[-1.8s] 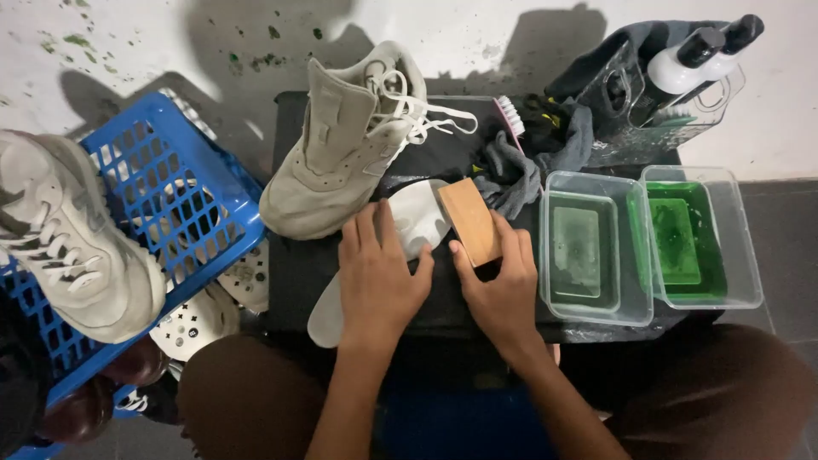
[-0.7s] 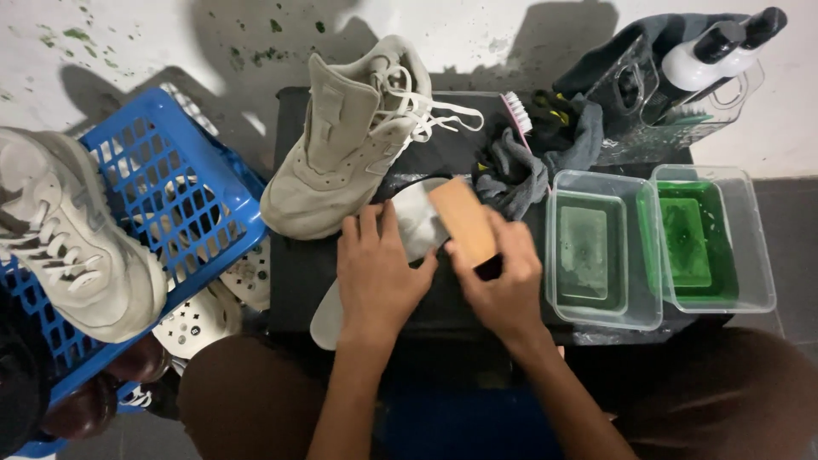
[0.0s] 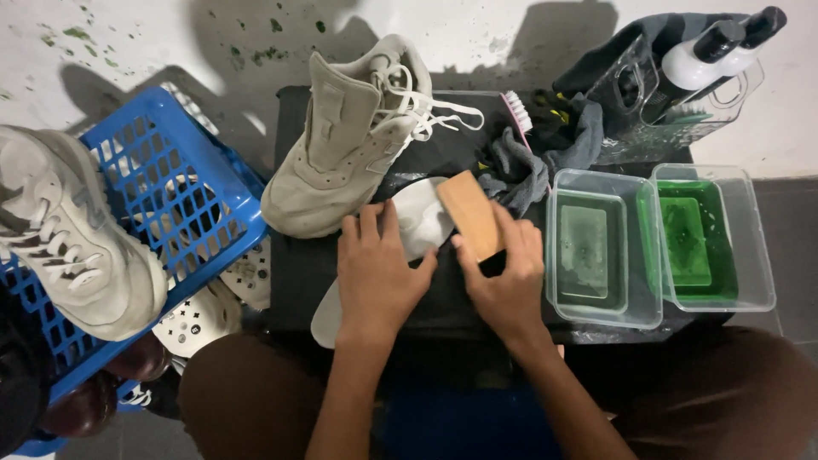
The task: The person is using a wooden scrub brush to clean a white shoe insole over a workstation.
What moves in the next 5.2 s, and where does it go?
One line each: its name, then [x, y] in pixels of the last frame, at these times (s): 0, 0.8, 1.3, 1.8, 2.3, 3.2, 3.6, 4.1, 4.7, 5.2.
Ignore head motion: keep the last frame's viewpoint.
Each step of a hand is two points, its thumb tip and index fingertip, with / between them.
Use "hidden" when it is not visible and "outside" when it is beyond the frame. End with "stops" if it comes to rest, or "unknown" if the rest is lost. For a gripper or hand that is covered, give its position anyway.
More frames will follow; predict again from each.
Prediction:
wooden scrub brush: [470, 216] [470, 211] [460, 222] [463, 218] [466, 218] [458, 224] [462, 218] [458, 223] [445, 228] [446, 222]
left hand: [432, 253]/[389, 205] [432, 251]/[389, 205] [432, 254]/[389, 205] [434, 252]/[389, 206] [431, 252]/[388, 206] [431, 253]/[388, 203] [429, 254]/[388, 201] [411, 258]/[383, 193] stops
right hand: [457, 240]/[492, 204] [462, 235]/[498, 198] [449, 246]/[485, 209] [457, 243]/[490, 206] [459, 241]/[493, 205] [451, 247]/[483, 208] [458, 240]/[489, 204] [451, 247]/[484, 207] [438, 254]/[469, 210] [445, 245]/[475, 206]

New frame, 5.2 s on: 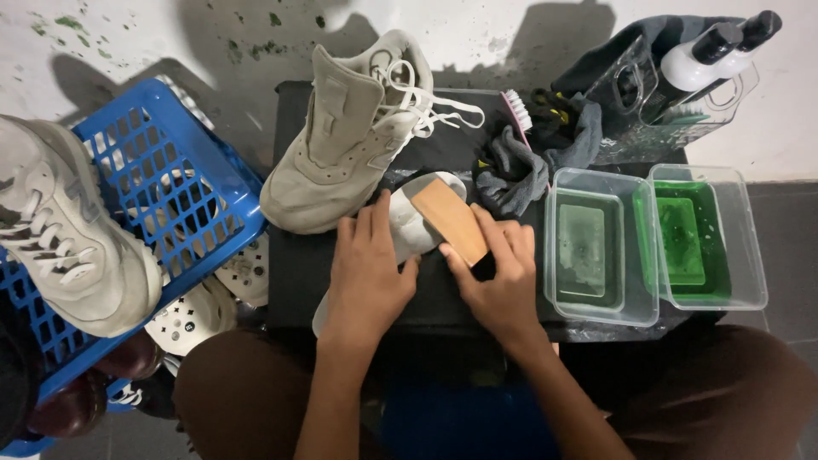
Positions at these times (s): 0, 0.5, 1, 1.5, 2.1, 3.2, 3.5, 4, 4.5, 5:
wooden scrub brush: [449, 222] [447, 228] [465, 213] [468, 210] [471, 208] [459, 214] [448, 223] [473, 211] [456, 220] [475, 211]
right hand: [447, 246]/[478, 206] [439, 255]/[471, 209] [459, 239]/[494, 201] [457, 238]/[494, 201] [463, 233]/[500, 198] [454, 241]/[488, 201] [445, 252]/[474, 209] [465, 236]/[499, 201] [446, 245]/[482, 206] [468, 232]/[503, 201]

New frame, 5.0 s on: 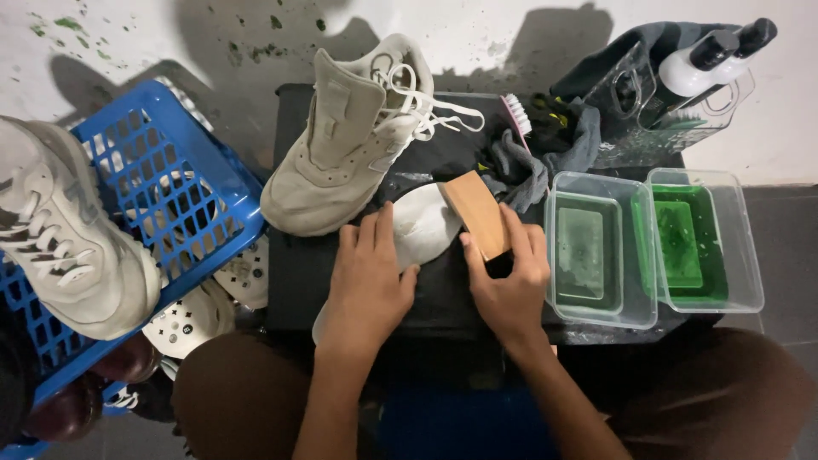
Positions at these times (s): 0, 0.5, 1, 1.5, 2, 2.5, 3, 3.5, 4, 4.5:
wooden scrub brush: [476, 215] [460, 233] [459, 238] [462, 225] [450, 225] [439, 233] [460, 219] [442, 228] [474, 218] [616, 208]
right hand: [469, 235]/[504, 205] [452, 253]/[482, 217] [445, 261]/[479, 223] [454, 248]/[487, 212] [447, 249]/[478, 209] [432, 262]/[464, 216] [454, 243]/[489, 206] [434, 257]/[469, 213] [468, 240]/[504, 209] [668, 230]/[614, 200]

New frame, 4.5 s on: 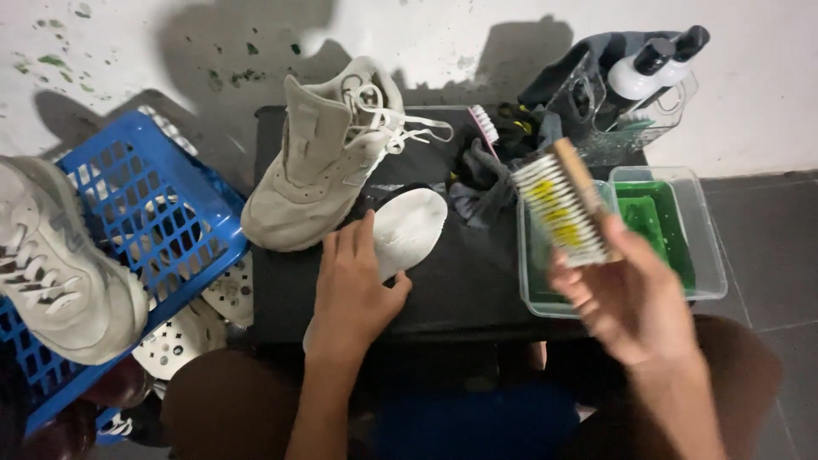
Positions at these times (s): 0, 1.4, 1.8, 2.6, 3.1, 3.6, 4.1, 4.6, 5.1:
wooden scrub brush: [565, 204] [583, 216] [440, 225] [413, 232] [436, 208] [412, 223] [412, 223] [418, 216] [403, 231]
left hand: [401, 275]/[368, 213] [419, 266]/[374, 214] [415, 268]/[369, 224] [404, 274]/[370, 227] stops
right hand: [607, 221]/[565, 197] [571, 253]/[608, 218] [434, 249]/[464, 212] [404, 262]/[435, 220] [429, 230]/[458, 201] [409, 251]/[436, 213] [402, 251]/[432, 213] [415, 240]/[441, 206] [394, 256]/[419, 220]

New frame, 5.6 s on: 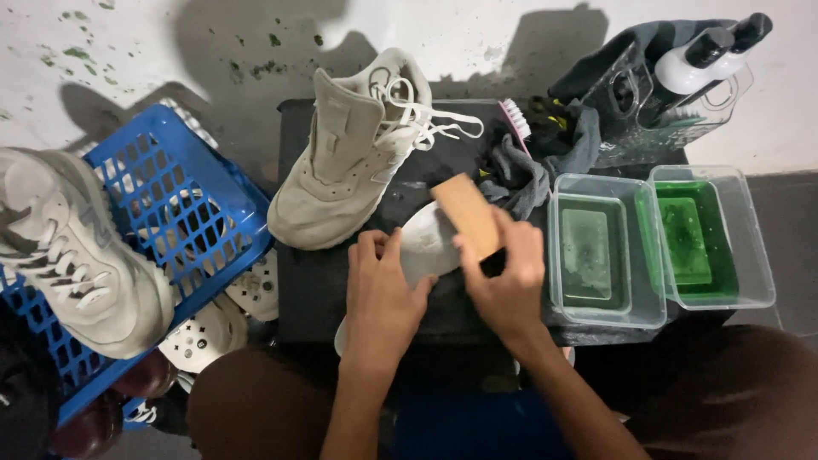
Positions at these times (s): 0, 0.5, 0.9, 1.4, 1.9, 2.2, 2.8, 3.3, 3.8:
wooden scrub brush: [467, 217] [449, 236] [465, 229] [461, 236] [474, 226] [478, 226] [461, 233] [452, 222] [437, 233]
right hand: [460, 238]/[492, 210] [442, 257]/[470, 223] [457, 247]/[489, 217] [451, 254]/[480, 221] [467, 241]/[497, 216] [470, 240]/[501, 215] [452, 250]/[484, 220] [446, 246]/[480, 209] [425, 260]/[455, 218]

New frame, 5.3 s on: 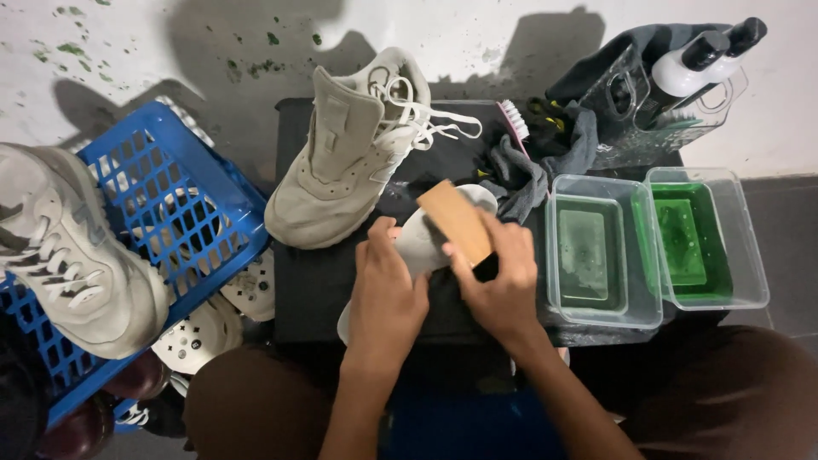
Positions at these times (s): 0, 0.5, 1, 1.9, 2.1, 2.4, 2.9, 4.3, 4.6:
wooden scrub brush: [455, 224] [448, 227] [453, 219] [473, 212] [434, 234] [453, 222] [429, 246] [605, 216] [705, 210]
left hand: [418, 278]/[392, 219] [419, 278]/[393, 222] [420, 278]/[394, 225] [419, 277]/[393, 227] [418, 277]/[392, 227] [420, 276]/[392, 226] [420, 278]/[384, 218] [439, 268]/[397, 211] [441, 262]/[400, 219]
right hand: [448, 245]/[480, 212] [438, 252]/[474, 217] [442, 243]/[480, 209] [464, 230]/[498, 201] [425, 260]/[456, 221] [445, 245]/[477, 212] [421, 274]/[447, 233] [662, 228]/[604, 224] [759, 234]/[690, 203]

